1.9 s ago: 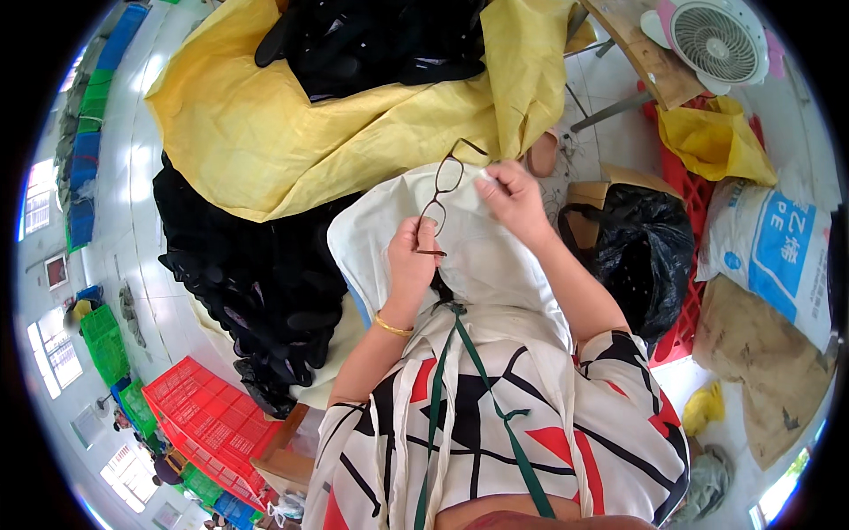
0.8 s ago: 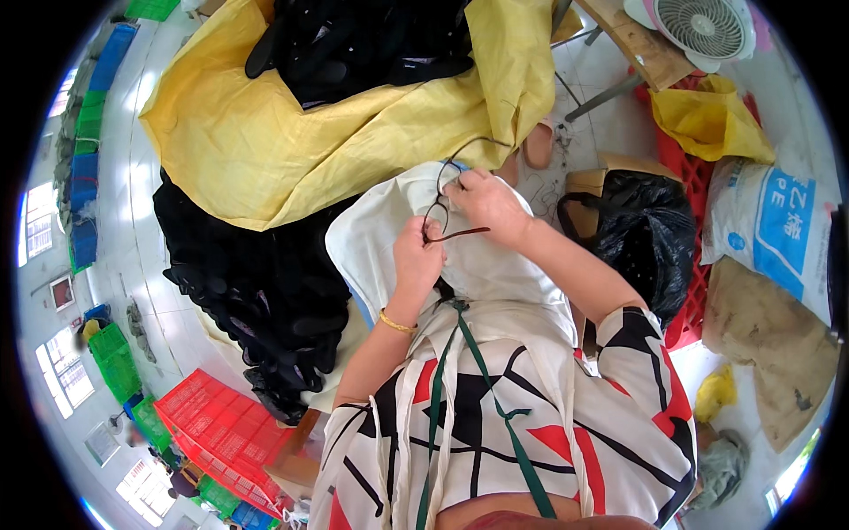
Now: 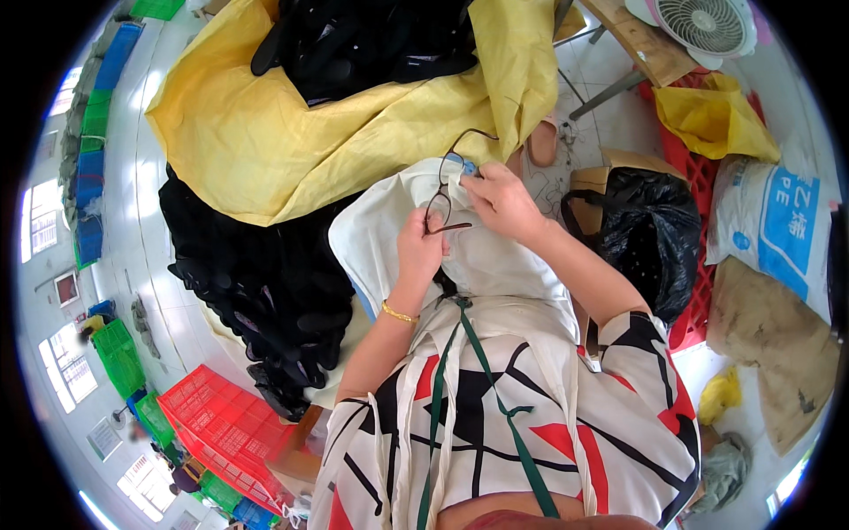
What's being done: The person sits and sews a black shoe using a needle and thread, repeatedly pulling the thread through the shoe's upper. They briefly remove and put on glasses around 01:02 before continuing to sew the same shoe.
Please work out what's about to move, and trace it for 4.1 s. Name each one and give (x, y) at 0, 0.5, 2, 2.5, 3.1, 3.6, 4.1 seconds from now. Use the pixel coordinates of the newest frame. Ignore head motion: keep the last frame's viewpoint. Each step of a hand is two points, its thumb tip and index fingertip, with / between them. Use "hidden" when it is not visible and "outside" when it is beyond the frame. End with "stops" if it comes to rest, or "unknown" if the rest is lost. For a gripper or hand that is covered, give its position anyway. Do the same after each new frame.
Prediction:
dark-framed eyeglasses: (443, 189) (449, 182) (445, 180) (444, 184) (458, 211) (457, 220) (419, 242)
left hand: (439, 219)/(440, 220) (437, 219)/(446, 220) (443, 214)/(449, 224) (445, 216)/(447, 228) (456, 243)/(454, 255) (448, 251)/(446, 262) (351, 262)/(373, 264)
right hand: (475, 203)/(461, 187) (477, 219)/(456, 200) (471, 205)/(455, 195) (465, 212)/(453, 217) (485, 158)/(464, 167) (482, 182)/(484, 187) (468, 199)/(472, 201)

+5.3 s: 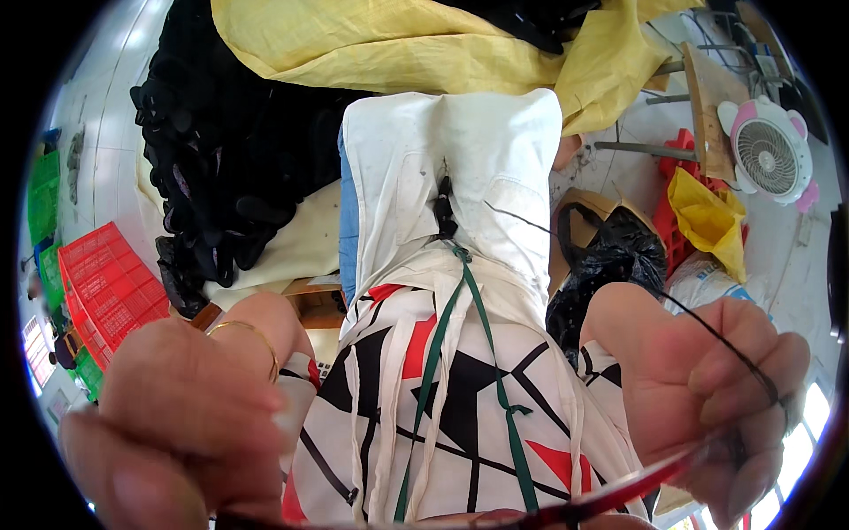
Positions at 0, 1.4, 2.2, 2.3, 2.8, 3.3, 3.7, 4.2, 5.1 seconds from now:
small black bow: (443, 209) (446, 180) (430, 181) (430, 177) (430, 207) (434, 222) (433, 223) (435, 238) (427, 213)
needle with black thread: hidden hidden hidden hidden (465, 191) (445, 212) (443, 213) (439, 226) (437, 200)
left hand: outside (430, 190)/(429, 190) (408, 189)/(411, 186) (421, 190)/(420, 182) (419, 208)/(424, 190) unknown
right hand: (717, 512)/(727, 502) (475, 164)/(466, 153) (456, 156)/(453, 152) (449, 168)/(448, 160) (477, 193)/(469, 189) (467, 219)/(454, 212) (468, 221)/(453, 212) (455, 230)/(443, 231) (445, 206)/(443, 191)

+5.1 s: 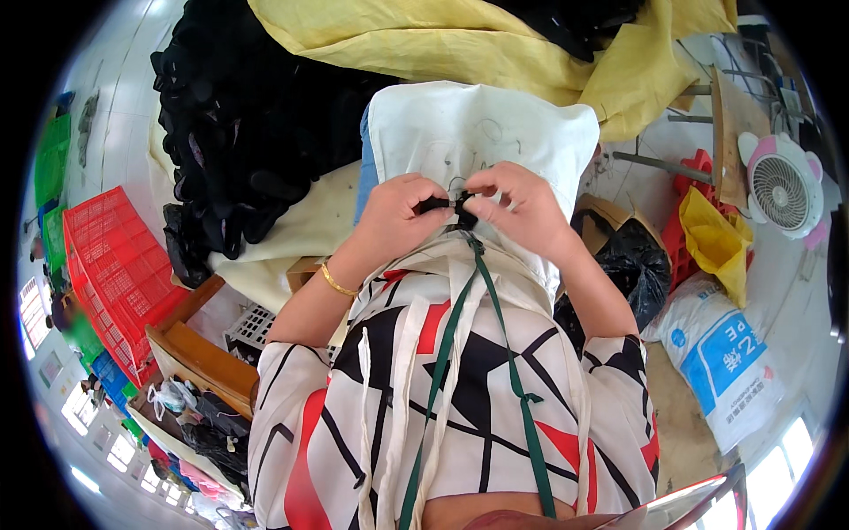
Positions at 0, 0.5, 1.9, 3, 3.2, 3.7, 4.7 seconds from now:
small black bow: (451, 205) (436, 191) (461, 148) (424, 191) stops
black cloth shoe: hidden hidden (324, 148) (419, 175) stops
needle with black thread: (464, 195) (553, 167) (483, 141) (463, 180) (444, 176) stops
left hand: (445, 215)/(443, 204) (432, 201)/(427, 194) (316, 131)/(317, 132) (427, 168)/(429, 156) (429, 170)/(431, 159) (427, 169)/(428, 162) (427, 172)/(431, 167)
right hand: (471, 202)/(470, 187) (593, 141)/(580, 147) (478, 150)/(476, 151) (472, 188)/(466, 184) (453, 188)/(449, 188) (452, 188)/(447, 187) (448, 178)/(449, 172)

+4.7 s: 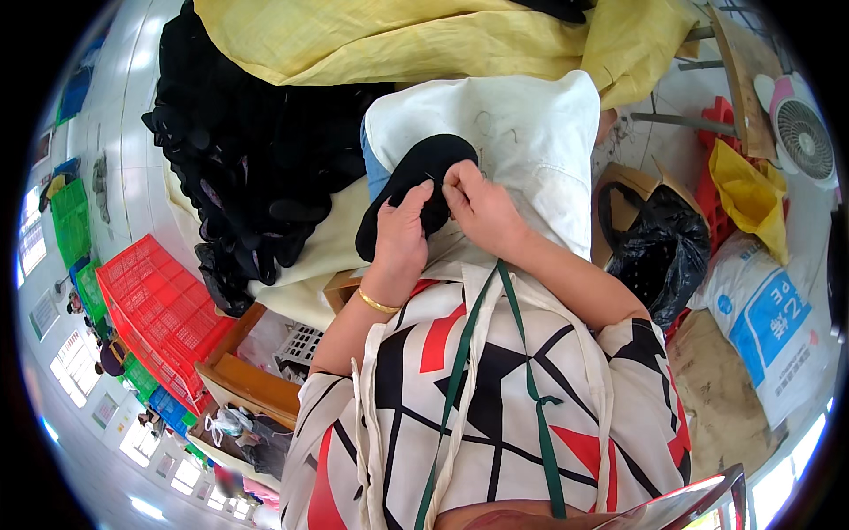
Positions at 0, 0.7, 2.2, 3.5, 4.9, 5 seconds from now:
small black bow: (432, 208) (475, 190) (472, 239) (475, 239) (483, 235) (486, 236)
black cloth shoe: (417, 193) (472, 170) (481, 208) (476, 203) stops
needle with black thread: (444, 184) (526, 171) (620, 198) (485, 234) stops
left hand: (426, 184)/(430, 178) (482, 199)/(467, 189) (475, 227)/(474, 228) (469, 226)/(472, 222) (487, 239)/(484, 231) (488, 241)/(484, 230)
right hand: (448, 186)/(449, 180) (537, 147)/(525, 158) (641, 194)/(643, 186) (496, 245)/(490, 241) (493, 234)/(499, 209) (497, 236)/(502, 215)

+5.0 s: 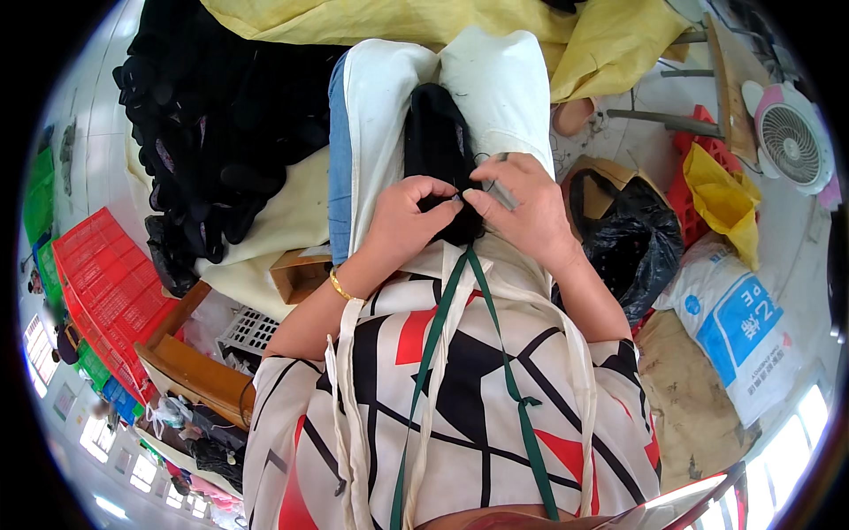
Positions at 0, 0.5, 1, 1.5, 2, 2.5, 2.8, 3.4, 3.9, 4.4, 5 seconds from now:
small black bow: (455, 197) (456, 218) (453, 213) (423, 214) hidden hidden hidden hidden (421, 216) stops
black cloth shoe: (440, 159) (441, 160) (444, 161) (420, 161) (420, 165) (420, 163) (419, 164) (418, 160) (415, 164) (422, 164) (422, 164)
needle with black thread: (463, 192) (503, 186) (678, 173) (431, 188) (432, 207) (430, 208) (429, 206) (408, 197) (428, 150) (532, 95) (433, 213)
left hand: (456, 205)/(452, 194) (455, 225)/(456, 211) (448, 218)/(452, 205) (412, 221)/(420, 207) (408, 238)/(423, 220) (408, 236)/(422, 218) (413, 230)/(419, 218) (409, 233)/(420, 218) (413, 226)/(416, 210) (415, 223)/(422, 209) (412, 222)/(413, 209)
right hand: (469, 195)/(477, 173) (508, 181)/(504, 192) (693, 175)/(681, 166) (440, 198)/(435, 203) (452, 214)/(444, 209) (449, 211)/(441, 207) (442, 208)/(438, 204) (419, 195)/(421, 190) (423, 152)/(425, 163) (565, 92)/(549, 83) (455, 220)/(445, 213)

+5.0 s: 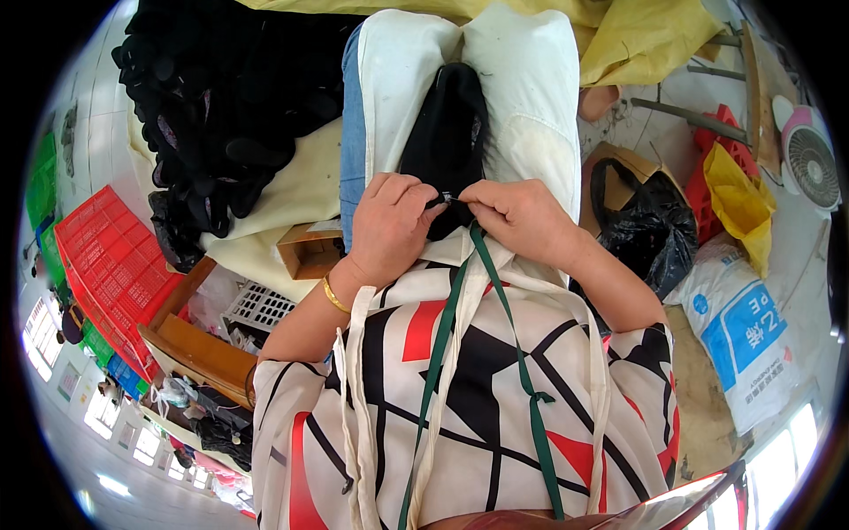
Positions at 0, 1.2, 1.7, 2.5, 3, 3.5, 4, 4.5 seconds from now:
small black bow: (444, 199) (444, 203) (448, 199) (443, 198) (437, 188) (410, 164) (372, 103) (385, 107)
black cloth shoe: (446, 146) (445, 138) (436, 142) (445, 154) (447, 145) (409, 118) (392, 147) (396, 143)
needle with black thread: (455, 199) (434, 184) (437, 125) outside (603, 6) (714, 46) (655, 65) (400, 92)
left hand: (433, 207)/(435, 194) (431, 210)/(439, 198) (433, 210)/(441, 196) (431, 202)/(436, 190) (436, 190)/(422, 178) (369, 172)/(362, 153) (350, 65)/(341, 52) (377, 124)/(361, 113)
right hand: (478, 208)/(469, 199) (447, 181)/(455, 180) (434, 118)/(438, 135) outside/(493, 8) outside (711, 73)/(695, 64) (618, 75)/(621, 62) (405, 110)/(404, 85)

